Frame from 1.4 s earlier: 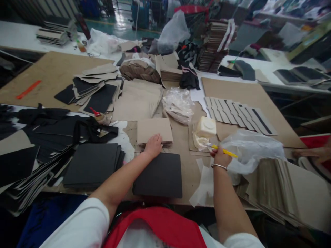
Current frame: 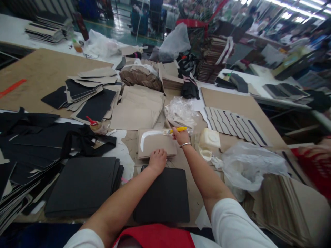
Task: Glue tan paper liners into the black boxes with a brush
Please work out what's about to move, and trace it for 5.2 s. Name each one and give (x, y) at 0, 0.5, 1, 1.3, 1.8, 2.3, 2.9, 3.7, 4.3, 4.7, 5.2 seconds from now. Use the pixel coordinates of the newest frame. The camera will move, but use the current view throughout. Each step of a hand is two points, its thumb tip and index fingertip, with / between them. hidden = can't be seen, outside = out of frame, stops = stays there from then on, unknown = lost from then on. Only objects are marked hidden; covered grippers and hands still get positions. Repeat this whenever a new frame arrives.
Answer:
yellow-handled glue brush: (176, 130) (192, 151) (197, 157) (189, 160) (209, 183) (199, 199) (196, 199) (192, 194) (192, 195) (191, 191) (165, 176)
tan paper liner: (157, 143) (157, 143) (159, 136) (161, 136) (170, 165) (164, 190) stops
left hand: (166, 159)/(166, 154) (166, 156)/(166, 149) (160, 147)/(160, 146) (157, 153)/(152, 149) (143, 180)/(142, 178) (141, 207)/(139, 214) (141, 207)/(137, 216) (141, 206)/(137, 215) (140, 206)/(136, 215) (146, 211)/(156, 202) (149, 213)/(156, 204)
right hand: (173, 128)/(172, 130) (188, 147)/(188, 150) (192, 156)/(189, 153) (181, 158)/(183, 155) (198, 181)/(201, 177) (189, 200)/(191, 197) (187, 199)/(187, 197) (185, 197)/(186, 194) (184, 196)/(185, 192) (190, 192)/(184, 181) (161, 175)/(160, 175)

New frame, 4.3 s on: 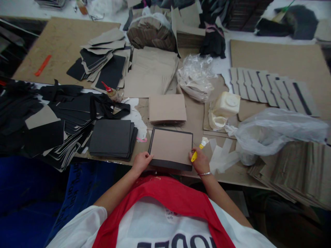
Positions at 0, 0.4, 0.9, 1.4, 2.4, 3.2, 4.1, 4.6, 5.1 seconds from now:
yellow-handled glue brush: (198, 152) (195, 143) (173, 133) (216, 147) (214, 145) (214, 145) (197, 141) (197, 135) (196, 133)
translucent white strip: hidden hidden hidden hidden (217, 172) (213, 148) (193, 141) (175, 132) (175, 129)
left hand: (153, 155)/(149, 160) (157, 158)/(165, 153) (159, 159)/(165, 155) (156, 158)/(163, 155) (181, 159)/(184, 156) (198, 149)/(196, 141) (180, 140)/(178, 140) (159, 134)/(158, 137) (159, 132)/(157, 135)
right hand: (190, 152)/(192, 150) (193, 142)/(190, 137) (169, 131)/(169, 133) (213, 143)/(210, 144) (213, 147)/(211, 144) (207, 144)/(206, 143) (187, 145)/(190, 141) (187, 136)/(190, 134) (186, 134)/(189, 133)

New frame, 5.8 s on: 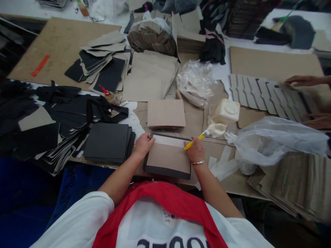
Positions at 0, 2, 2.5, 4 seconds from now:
yellow-handled glue brush: (194, 141) (187, 149) (167, 149) hidden
black box panel: (107, 141) (107, 141) (98, 139) (169, 157)
translucent white strip: (169, 141) (164, 149) (164, 149) hidden
left hand: (153, 138)/(151, 139) (96, 144)/(84, 143) (75, 148)/(75, 146) (154, 145)/(154, 141)
right hand: (187, 142)/(192, 138) (177, 153)/(177, 148) (157, 153)/(160, 147) unknown

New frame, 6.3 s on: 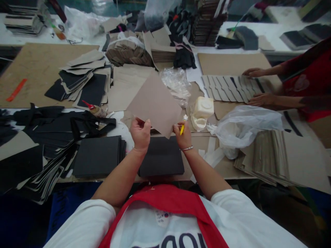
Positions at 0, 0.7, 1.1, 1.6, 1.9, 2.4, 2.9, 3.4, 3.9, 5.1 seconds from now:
yellow-handled glue brush: (183, 126) (190, 152) (187, 152) (185, 152) (185, 152) (184, 151) (184, 150) (174, 141) (177, 140) (207, 171)
tan paper liner: (155, 105) (162, 152) stops
right hand: (175, 126)/(178, 124) (183, 154)/(185, 152) (180, 154)/(182, 152) (180, 153)/(180, 152) (179, 154)/(180, 152) (178, 153)/(179, 150) (178, 153)/(180, 150) (173, 135)/(168, 138) (173, 138)/(173, 139) (197, 170)/(198, 168)

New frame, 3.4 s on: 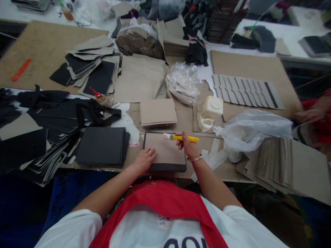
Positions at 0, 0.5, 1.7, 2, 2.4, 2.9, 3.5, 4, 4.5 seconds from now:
yellow-handled glue brush: (182, 138) (184, 138) (210, 172) (209, 154) (189, 140) (185, 136) (191, 135) (183, 140) (148, 135)
translucent white strip: hidden hidden (218, 170) (200, 162) (166, 139) (163, 132) (166, 133) (160, 136) (160, 136)
left hand: (152, 159)/(157, 154) (153, 158)/(157, 154) (168, 163)/(169, 151) (186, 169)/(184, 166) (152, 142)/(151, 145) (150, 136)/(148, 141) (152, 137)/(149, 134) (144, 147)/(140, 137) (95, 150)/(85, 146)
right hand: (182, 132)/(175, 135) (179, 135)/(179, 136) (200, 170)/(201, 167) (196, 154)/(200, 151) (181, 139)/(184, 138) (178, 137)/(180, 134) (181, 138)/(183, 133) (180, 145)/(176, 140) (146, 140)/(142, 137)

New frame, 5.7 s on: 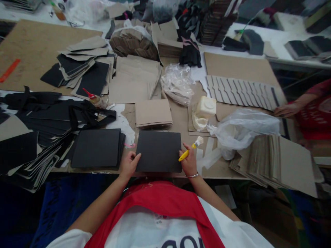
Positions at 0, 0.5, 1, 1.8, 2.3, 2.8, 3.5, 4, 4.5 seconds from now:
yellow-handled glue brush: (189, 150) (199, 136) (153, 109) (176, 100) (189, 116) (194, 122) (199, 133) (191, 153) (187, 151)
tan paper liner: (153, 112) (153, 112) (153, 112) (153, 112) (153, 112) (156, 107) (165, 120) (162, 150) (160, 149)
left hand: (140, 154)/(136, 158) (139, 147)/(137, 144) (162, 128)/(158, 118) (162, 124)/(159, 121) (159, 124)/(158, 119) (156, 114)/(158, 114) (147, 124)/(146, 123) (142, 156)/(142, 161) (141, 154)/(140, 159)
right hand: (180, 151)/(184, 145) (194, 134)/(194, 130) (149, 107)/(149, 110) (173, 98)/(173, 102) (187, 112)/(185, 114) (191, 119)/(189, 118) (189, 131)/(194, 129) (183, 155)/(185, 153) (181, 153)/(183, 152)

